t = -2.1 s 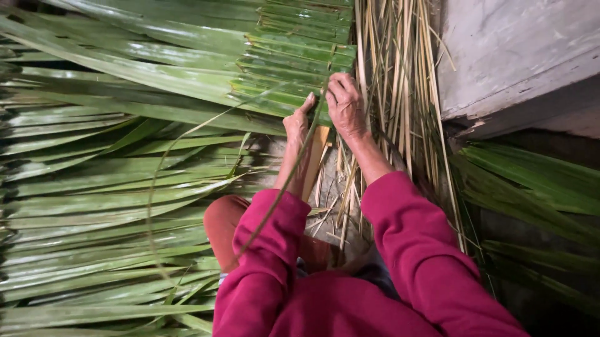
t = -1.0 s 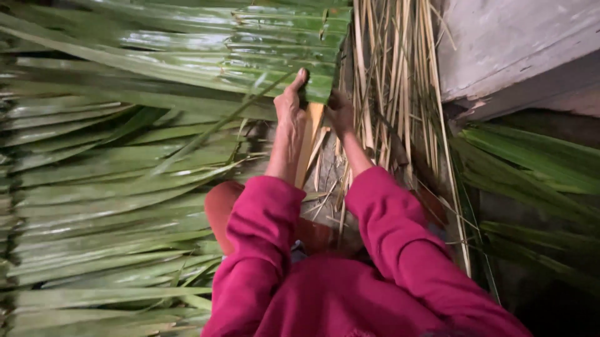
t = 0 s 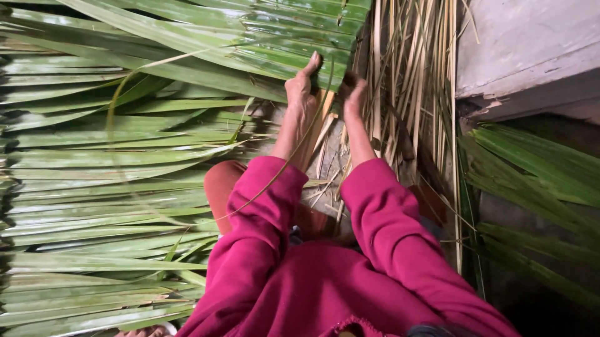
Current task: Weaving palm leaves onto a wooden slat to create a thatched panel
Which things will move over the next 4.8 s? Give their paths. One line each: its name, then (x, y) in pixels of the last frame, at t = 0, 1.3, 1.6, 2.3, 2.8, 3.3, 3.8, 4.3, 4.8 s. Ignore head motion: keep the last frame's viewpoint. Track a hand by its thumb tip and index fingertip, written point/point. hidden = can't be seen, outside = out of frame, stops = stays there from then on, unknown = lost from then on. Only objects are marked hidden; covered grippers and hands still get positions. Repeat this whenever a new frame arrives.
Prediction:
long thin green stitching strip: (211, 220) (216, 194) (211, 192) (204, 199) (129, 95) (355, 65) (315, 15) (300, 35) (245, 62)
left hand: (316, 57)/(317, 62) (317, 59)/(318, 65) (317, 59)/(318, 65) (316, 63)/(316, 75) (314, 63)/(315, 75) (315, 66)/(314, 69) (317, 67)/(316, 69) (319, 67)/(318, 70) (319, 69)/(317, 75)
right hand: (363, 80)/(349, 72) (336, 77)/(331, 74) (338, 76)/(333, 77) (327, 75)/(326, 73) (335, 66)/(336, 65) (350, 69)/(348, 67) (369, 26)/(368, 17) (339, 28)/(340, 33) (336, 39)/(332, 41)

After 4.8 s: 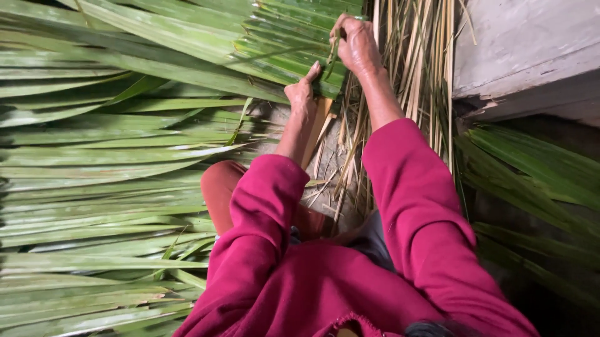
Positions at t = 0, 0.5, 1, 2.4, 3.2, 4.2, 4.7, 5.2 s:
long thin green stitching strip: (244, 58) (234, 55) (204, 78) (256, 42) (271, 82) (288, 26) (277, 22) (271, 24)
right hand: (335, 36)/(332, 38) (334, 73)/(332, 69) (314, 85)/(319, 87) (315, 83)/(318, 90) (309, 88)/(315, 90) (313, 87)/(315, 86) (308, 91)/(312, 86) (307, 89)/(314, 81)

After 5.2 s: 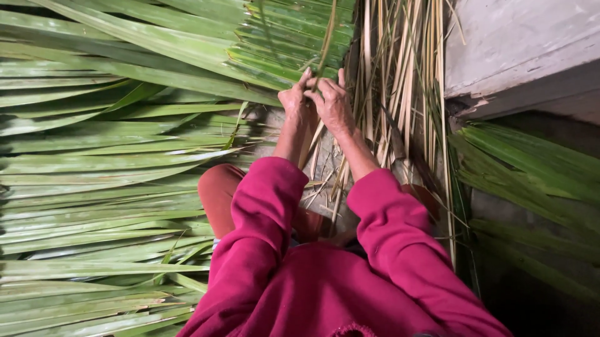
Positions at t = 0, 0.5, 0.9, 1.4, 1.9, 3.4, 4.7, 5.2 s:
long thin green stitching strip: (266, 28) (294, 25) (322, 36) (318, 34) (323, 36) (325, 37) (320, 49) (313, 40)

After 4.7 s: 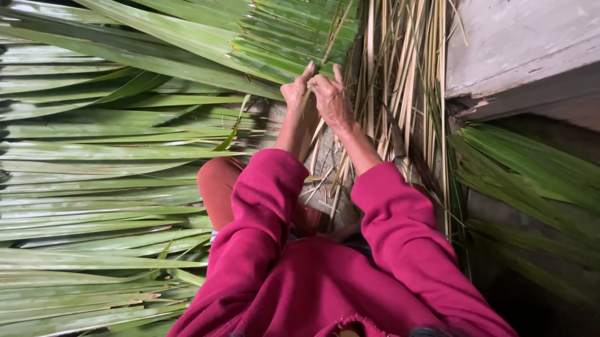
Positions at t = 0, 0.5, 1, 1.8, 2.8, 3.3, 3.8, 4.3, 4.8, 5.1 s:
long thin green stitching strip: (325, 42) (319, 32) (296, 29) (293, 94) (315, 37) (258, 35) (295, 181) (238, 214) (163, 146) (102, 90)
left hand: (313, 65)/(310, 79) (312, 66)/(309, 78) (312, 70)/(308, 81) (310, 67)/(308, 66) stops
right hand: (308, 87)/(312, 84) (308, 87)/(312, 84) (307, 86)/(312, 85) (298, 98)/(304, 81) (310, 82)/(309, 79) (308, 81)/(308, 77) (308, 87)/(307, 75) (314, 85)/(309, 79) (311, 84)/(310, 80) (312, 79)/(314, 81)

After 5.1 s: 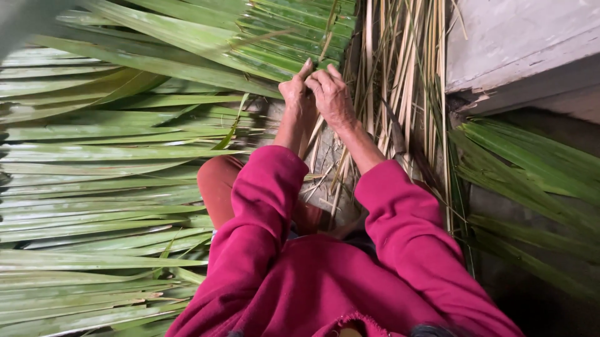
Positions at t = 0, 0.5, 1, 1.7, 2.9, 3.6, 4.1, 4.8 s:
long thin green stitching strip: (103, 98) (263, 8) (328, 29) (329, 28) (181, 15) (300, 41) (217, 44) (226, 63)
right hand: (310, 81)/(311, 84) (310, 79)/(312, 85) (311, 79)/(314, 83) (314, 73)/(316, 79) (311, 81)/(314, 83) (307, 89)/(311, 95) (306, 93)/(309, 98) (440, 123)/(444, 117)

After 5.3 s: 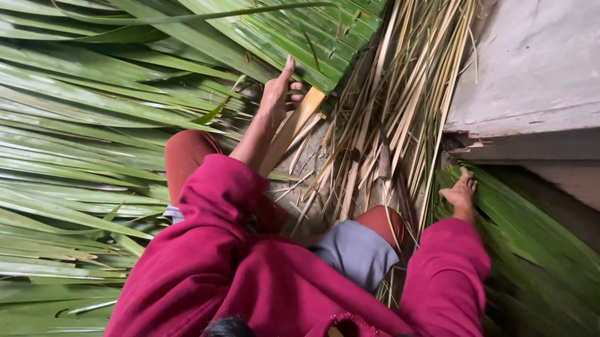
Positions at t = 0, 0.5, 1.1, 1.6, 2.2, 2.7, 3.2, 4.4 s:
palm leaf panel on a wooden slat: (319, 31) (320, 46) stops
long green palm leaf: hidden (460, 230) (429, 200) (411, 181) (383, 162) (358, 162) (368, 174) (374, 159)
broad green palm leaf: hidden hidden hidden hidden hidden (423, 145) (423, 145) (402, 140)
narrow green palm leaf: hidden hidden hidden hidden hidden (409, 160) (406, 163) (375, 138)
left hand: (286, 58)/(296, 84) (282, 61)/(293, 82) (292, 78)/(299, 91) (319, 101)/(312, 92) (371, 142)/(369, 136) (342, 129)/(341, 129) (359, 143)/(357, 150) (370, 129)/(366, 126)
right hand: (446, 197)/(465, 169) (446, 199)/(460, 195) (414, 157)/(431, 164) (401, 140)/(412, 136) (370, 102)/(371, 104) (396, 147)/(401, 147) (413, 170)/(430, 166) (391, 132)/(405, 107)

